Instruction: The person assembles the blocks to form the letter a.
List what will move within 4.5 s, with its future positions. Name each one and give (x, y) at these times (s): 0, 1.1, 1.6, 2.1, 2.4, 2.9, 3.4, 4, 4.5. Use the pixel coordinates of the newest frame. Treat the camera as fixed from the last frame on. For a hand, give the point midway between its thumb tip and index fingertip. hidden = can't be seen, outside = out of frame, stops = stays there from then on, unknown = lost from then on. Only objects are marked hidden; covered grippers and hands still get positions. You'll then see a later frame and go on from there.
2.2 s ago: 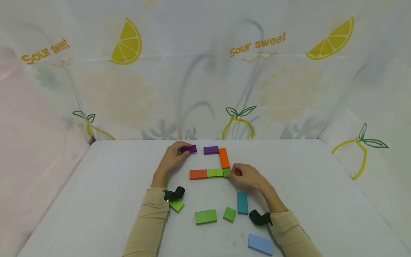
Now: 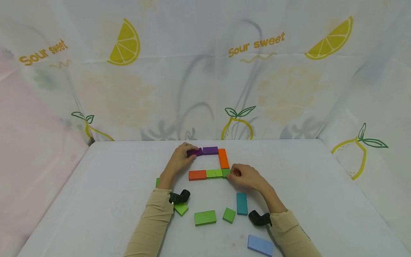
left hand: (193, 153) (193, 153) (193, 154) (193, 153) (194, 154) (190, 150) (186, 149) (167, 165) (161, 176)

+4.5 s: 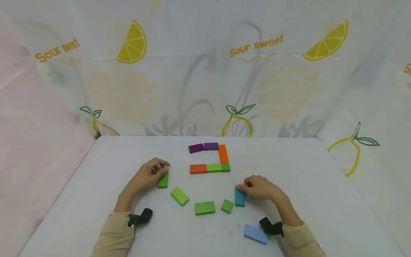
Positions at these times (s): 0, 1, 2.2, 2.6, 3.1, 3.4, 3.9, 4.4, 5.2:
green rectangular block: (163, 180) (164, 179) (166, 176) (170, 174) (174, 175) (178, 176) stops
teal rectangular block: (240, 196) (239, 196) (241, 196) (240, 195) (239, 194) (239, 193) (237, 189) (234, 184) (229, 181)
left hand: (164, 169) (164, 173) (166, 171) (169, 172) (172, 174) (175, 175) stops
right hand: (240, 192) (237, 196) (239, 195) (238, 195) (237, 193) (236, 192) (236, 188) (232, 183) (228, 179)

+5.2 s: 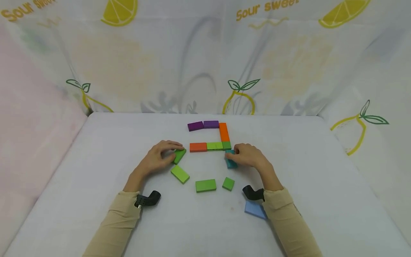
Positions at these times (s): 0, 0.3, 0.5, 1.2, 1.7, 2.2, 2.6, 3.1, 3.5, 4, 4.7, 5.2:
right hand: (229, 158) (228, 157) (227, 157) (226, 156) (226, 156) (228, 154) (221, 155) (211, 161) (195, 170) (182, 175) (178, 177) (182, 177)

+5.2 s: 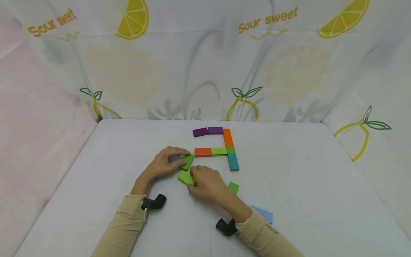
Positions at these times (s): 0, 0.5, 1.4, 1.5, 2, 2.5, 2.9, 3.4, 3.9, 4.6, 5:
lime green rectangular block: (187, 178) (192, 179) (194, 179) (194, 179) (196, 179) stops
left hand: (184, 159) (184, 159) (185, 161) (185, 160) (186, 162) (186, 162) (186, 162) (186, 159) (184, 157) (197, 183) (197, 183)
right hand: (187, 181) (192, 182) (192, 181) (192, 181) (194, 181) (195, 180) (195, 180) (199, 176) (212, 182) (210, 191) (213, 191)

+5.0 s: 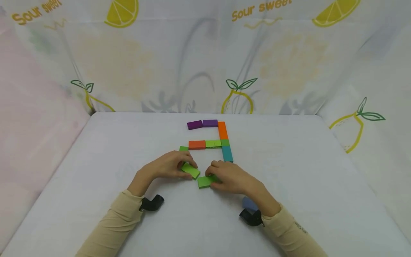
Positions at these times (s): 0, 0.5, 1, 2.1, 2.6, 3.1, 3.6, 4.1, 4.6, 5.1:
green rectangular block: (207, 181) (210, 178) (212, 175) (214, 171) stops
right hand: (206, 182) (208, 179) (210, 176) (216, 170) (215, 171) (213, 171) (212, 171) (212, 171) (214, 169) (224, 178)

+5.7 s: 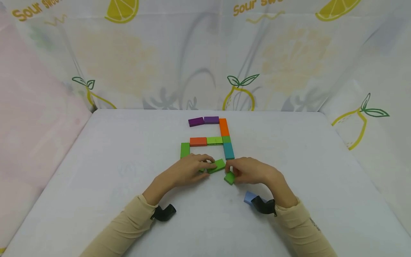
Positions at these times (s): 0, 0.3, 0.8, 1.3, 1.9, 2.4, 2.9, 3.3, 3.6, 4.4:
small green square block: (230, 178) (231, 174) (231, 167) (230, 165) (228, 165) (228, 165) (228, 164) (227, 164) hidden hidden
left hand: (209, 173) (206, 173) (209, 173) (208, 176) (207, 178) (208, 179) (208, 176) (193, 169) stops
right hand: (228, 178) (230, 176) (230, 169) (228, 167) (226, 167) (226, 167) (227, 167) (219, 169) (216, 173) (215, 173)

